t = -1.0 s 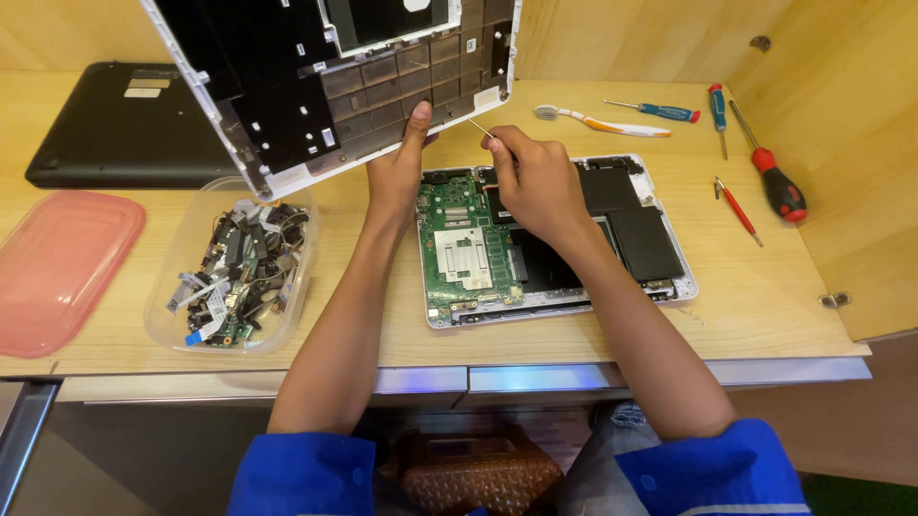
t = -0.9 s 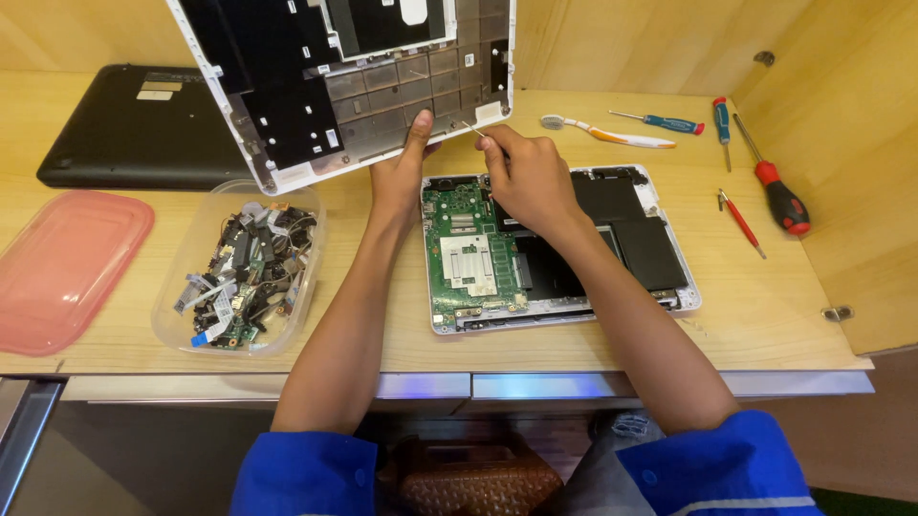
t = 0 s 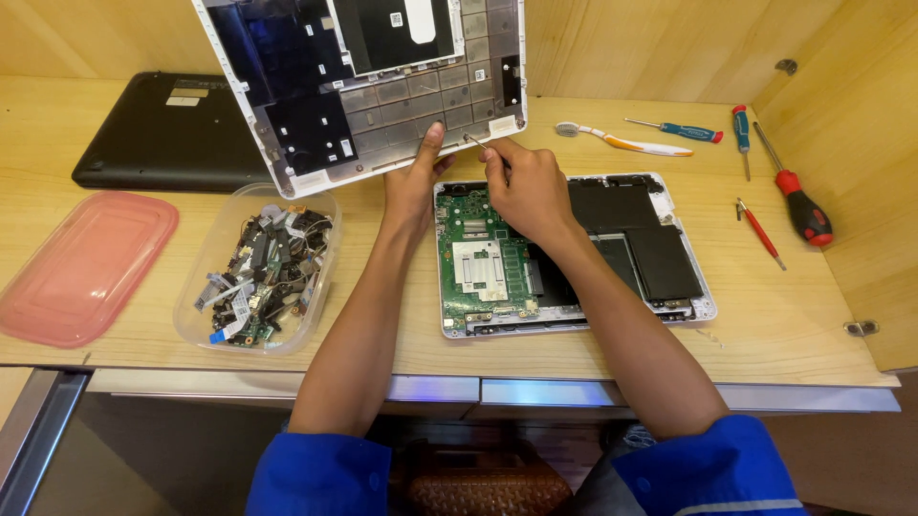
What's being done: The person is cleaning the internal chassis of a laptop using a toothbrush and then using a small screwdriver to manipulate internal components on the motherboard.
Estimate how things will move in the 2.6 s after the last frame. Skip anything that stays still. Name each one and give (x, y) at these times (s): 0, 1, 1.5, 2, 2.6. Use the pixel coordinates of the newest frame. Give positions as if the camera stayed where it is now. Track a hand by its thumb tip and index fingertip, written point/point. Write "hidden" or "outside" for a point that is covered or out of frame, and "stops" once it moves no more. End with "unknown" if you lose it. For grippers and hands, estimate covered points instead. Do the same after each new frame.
white-edged laptop bottom cover: (373, 79) (390, 78) (377, 86) (395, 96) (386, 102)
left hand: (443, 130)/(426, 118) (451, 156)/(434, 149) (446, 144)/(427, 137) (454, 141)/(449, 150) (453, 137)/(438, 139)
right hand: (493, 157)/(483, 162) (490, 164)/(488, 171) (481, 167)/(484, 177) (502, 184)/(490, 177) (505, 172)/(493, 169)

